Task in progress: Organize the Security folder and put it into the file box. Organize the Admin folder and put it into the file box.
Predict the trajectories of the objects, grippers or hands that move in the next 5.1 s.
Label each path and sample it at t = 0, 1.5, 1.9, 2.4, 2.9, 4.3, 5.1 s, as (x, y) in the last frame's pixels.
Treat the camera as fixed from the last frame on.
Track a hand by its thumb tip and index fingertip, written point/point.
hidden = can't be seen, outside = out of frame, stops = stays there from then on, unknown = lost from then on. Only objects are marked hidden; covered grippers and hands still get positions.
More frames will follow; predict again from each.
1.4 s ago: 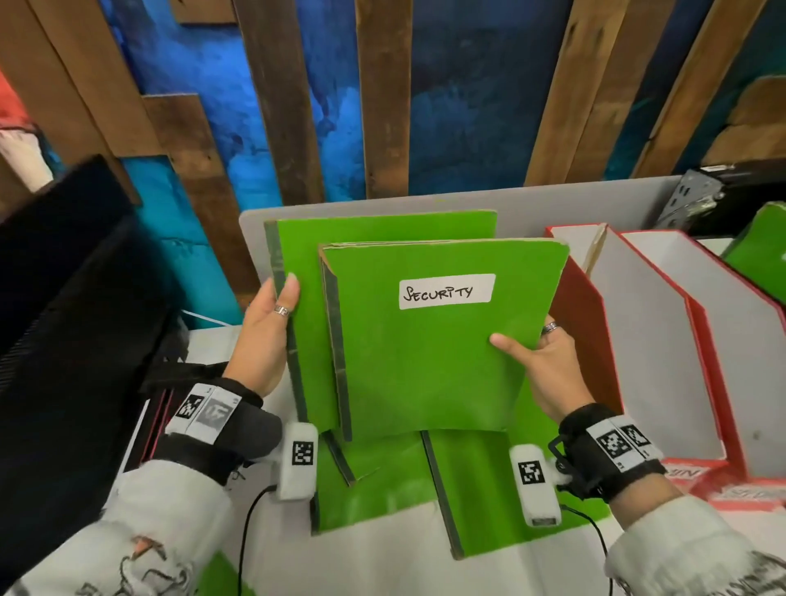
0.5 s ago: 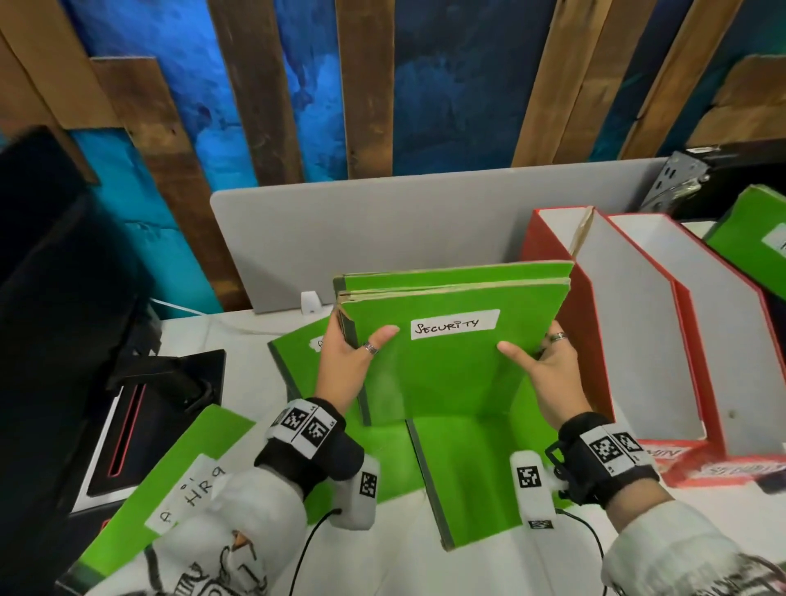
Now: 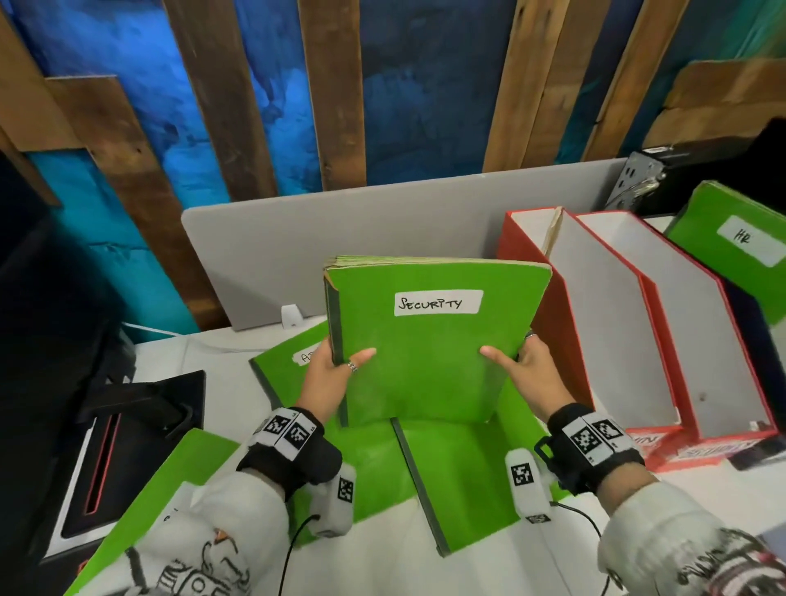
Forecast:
stack of green Security folders: (432, 340) (773, 188) outside (680, 245) (646, 275) (676, 263) (676, 263)
left hand: (375, 348)/(363, 324) (583, 237)/(555, 214) (653, 297)/(636, 280) (667, 316)/(666, 293) (670, 321)/(667, 300) (521, 271)/(504, 256) (377, 402)/(374, 393)
right hand: (481, 350)/(489, 329) outside outside (707, 283)/(721, 318) (676, 306)/(664, 309) (684, 234)/(703, 211) (485, 383)/(488, 371)

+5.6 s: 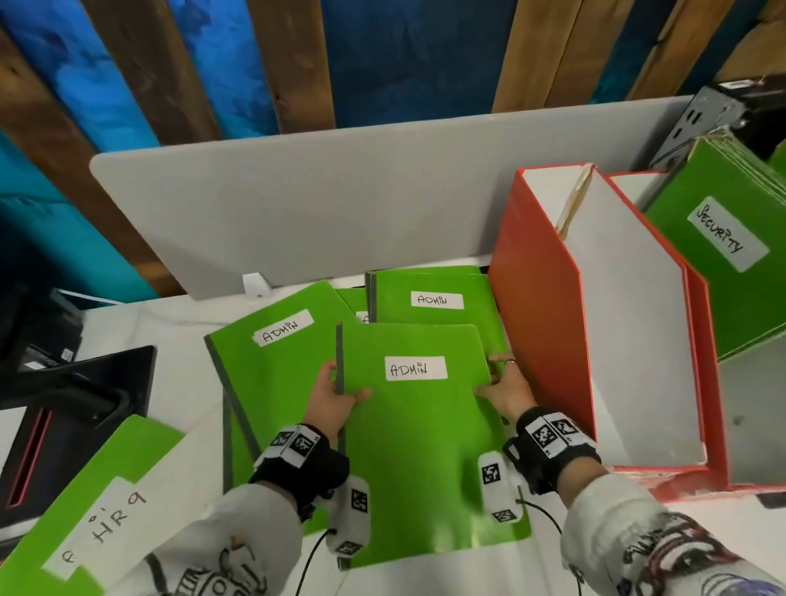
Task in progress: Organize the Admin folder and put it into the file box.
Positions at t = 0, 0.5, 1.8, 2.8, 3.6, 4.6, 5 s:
green Admin folder: (424, 436) (308, 373) (284, 372) (212, 383) (217, 412) (109, 408) (172, 403)
green Admin folder: (436, 305) (436, 305) (430, 352) (347, 356) (193, 324) (118, 315) (124, 316)
green Admin folder: (282, 369) (282, 369) (282, 369) (282, 369) (282, 369) (282, 369) (279, 400)
left hand: (374, 397)/(345, 369) (252, 361)/(236, 333) (245, 357)/(225, 329) (228, 342)/(242, 325) (129, 329)/(108, 302) (47, 316)/(10, 290) (32, 313)/(37, 308)
right hand: (478, 392)/(489, 363) (471, 380)/(503, 360) (449, 375)/(483, 363) (429, 337)/(432, 324) (388, 372)/(387, 359) (333, 380)/(364, 324) (340, 377)/(375, 324)

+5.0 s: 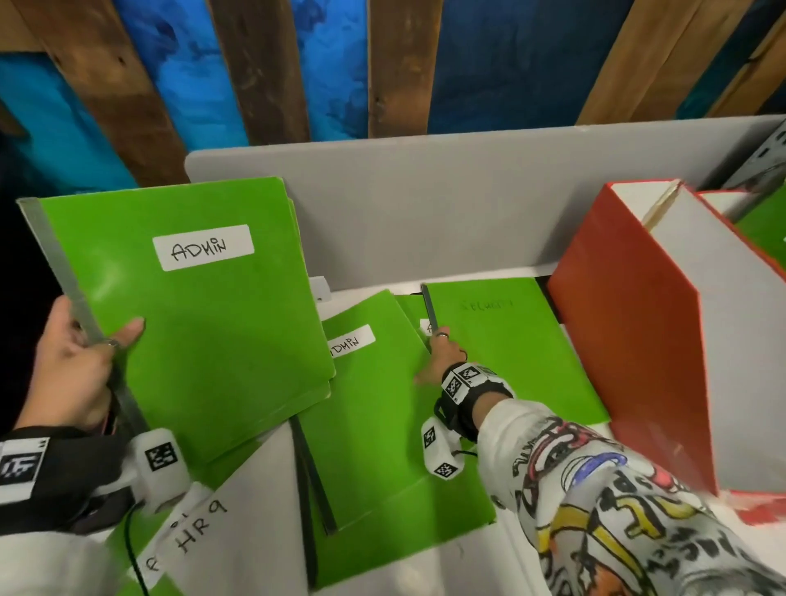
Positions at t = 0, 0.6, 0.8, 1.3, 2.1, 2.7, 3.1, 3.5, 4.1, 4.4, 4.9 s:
green Admin folder: (194, 317) (193, 314) (193, 315) (202, 316) (225, 319) (239, 305) (256, 250) hidden hidden hidden hidden
green Admin folder: (372, 412) (369, 416) (360, 424) (358, 420) (438, 299) (375, 308) (386, 306) (422, 344) (518, 335) (534, 344) (546, 347)
green HR folder: (399, 528) (399, 528) (399, 528) (399, 528) (399, 528) (399, 528) (399, 528) (399, 528) (399, 528) (394, 472) (417, 491)
left hand: (118, 314)/(113, 307) (125, 314)/(108, 292) (129, 315)/(109, 290) (128, 309)/(114, 290) (166, 314)/(142, 283) (234, 290)/(246, 266) (328, 315)/(298, 268) (370, 365)/(350, 315) (285, 406)/(279, 395) (309, 429)/(280, 412) (317, 402)/(306, 387)
right hand: (411, 386)/(442, 332) (409, 389)/(439, 338) (416, 382)/(424, 359) (408, 372)/(408, 339) (501, 288)/(512, 251) (462, 305)/(475, 268) (467, 312)/(505, 249) (487, 351)/(490, 318) (571, 319)/(582, 289) (583, 323)/(600, 293) (593, 315)/(612, 296)

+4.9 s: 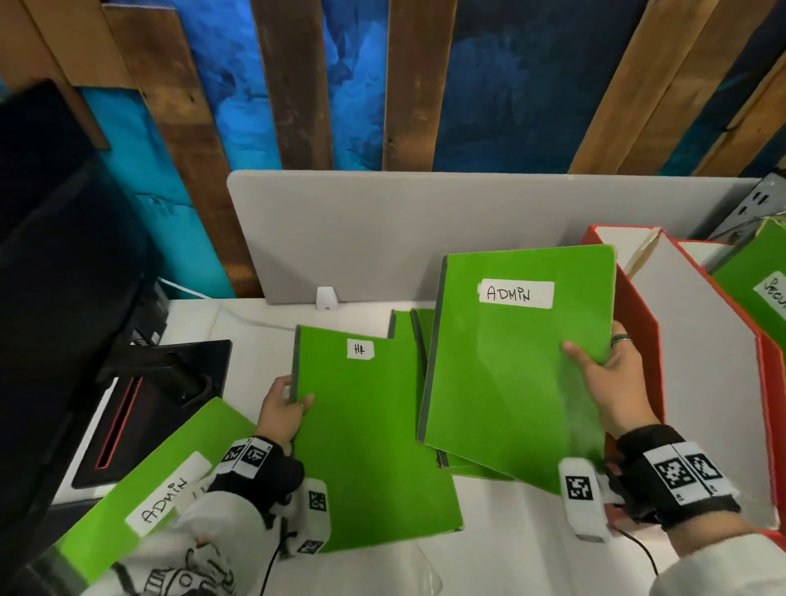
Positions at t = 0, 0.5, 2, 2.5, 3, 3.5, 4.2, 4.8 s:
green Admin folder: (518, 362) (491, 358) (467, 354) (453, 344) (459, 348) (481, 310) (489, 352) (497, 338)
green Admin folder: (154, 498) (154, 498) (233, 295) (300, 235) (394, 235) (479, 194) (502, 326) hidden
green HR folder: (368, 440) (446, 485) stops
left hand: (310, 396)/(303, 381) (275, 412)/(281, 416) (265, 202)/(261, 197) (302, 128)/(310, 132) (367, 194)/(366, 222) (378, 274)/(362, 213) (427, 359)/(426, 332) (432, 318)/(426, 292)
right hand: (557, 334)/(575, 318) (531, 339)/(548, 316) (541, 341)/(538, 299) (534, 316)/(536, 267) (527, 337)/(551, 282) (548, 312)/(561, 287) (525, 356)/(546, 351) (568, 357)/(578, 327)

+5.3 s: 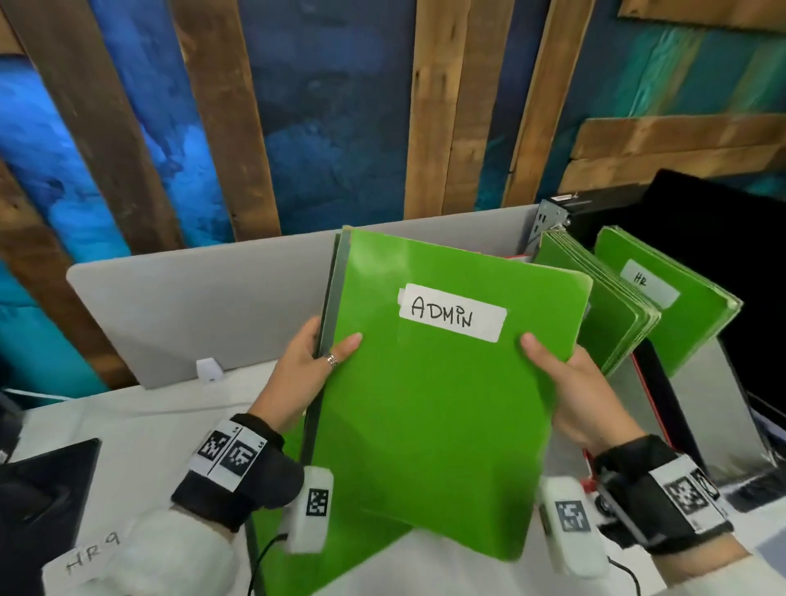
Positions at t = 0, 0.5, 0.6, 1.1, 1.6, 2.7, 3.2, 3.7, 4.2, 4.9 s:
green Admin folder: (442, 387) (559, 319) (569, 305) (741, 177) (608, 258) (675, 198) (587, 241) (509, 335) (525, 329) (521, 325)
left hand: (361, 337)/(356, 314) (429, 337)/(432, 325) (433, 316)/(436, 307) (500, 341)/(468, 305) (489, 365)/(465, 306) (488, 365)/(469, 306) (487, 366)/(471, 306) (489, 367)/(470, 309) (531, 310)/(521, 275) (496, 295)/(493, 281)
right hand: (524, 339)/(510, 313) (654, 307)/(638, 276) (655, 314)/(629, 292) (785, 238)/(762, 301) (628, 304)/(630, 342) (689, 260)/(688, 323) (609, 291)/(615, 340) (530, 347)/(530, 356) (544, 332)/(562, 281) (572, 324)/(561, 291)

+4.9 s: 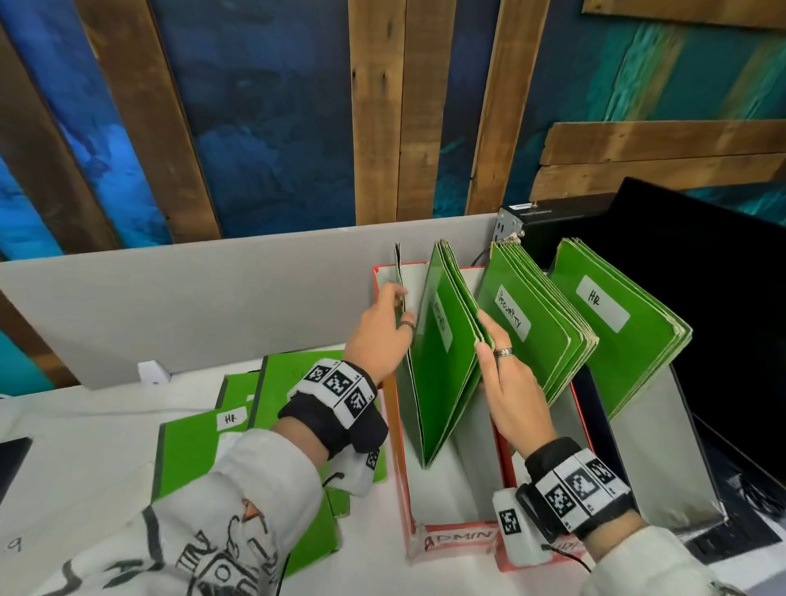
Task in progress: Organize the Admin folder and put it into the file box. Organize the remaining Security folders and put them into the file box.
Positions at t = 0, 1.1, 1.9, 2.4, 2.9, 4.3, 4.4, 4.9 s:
green Admin folder: (442, 344) (441, 347) (445, 327) stops
green HR folder: (199, 455) (199, 455) (199, 455) (199, 455) (199, 455) (153, 532) (151, 533) (210, 563)
green folder with faint handwritten Security: (289, 387) (289, 387) (289, 387) (289, 387) (311, 420) (137, 438) (136, 438) (140, 431)
left hand: (411, 311)/(412, 295) (446, 303)/(421, 279) (259, 390)/(282, 372) (200, 453)/(206, 449) (235, 447)/(228, 427) (73, 490)/(62, 468) (72, 490)/(59, 468) (80, 477)/(69, 456)
right hand: (482, 347)/(479, 309) (481, 349)/(492, 304) (476, 338)/(508, 287) (314, 348)/(312, 325) (299, 457)/(324, 430) (262, 507)/(315, 447) (265, 505)/(319, 448) (328, 555)/(370, 512)

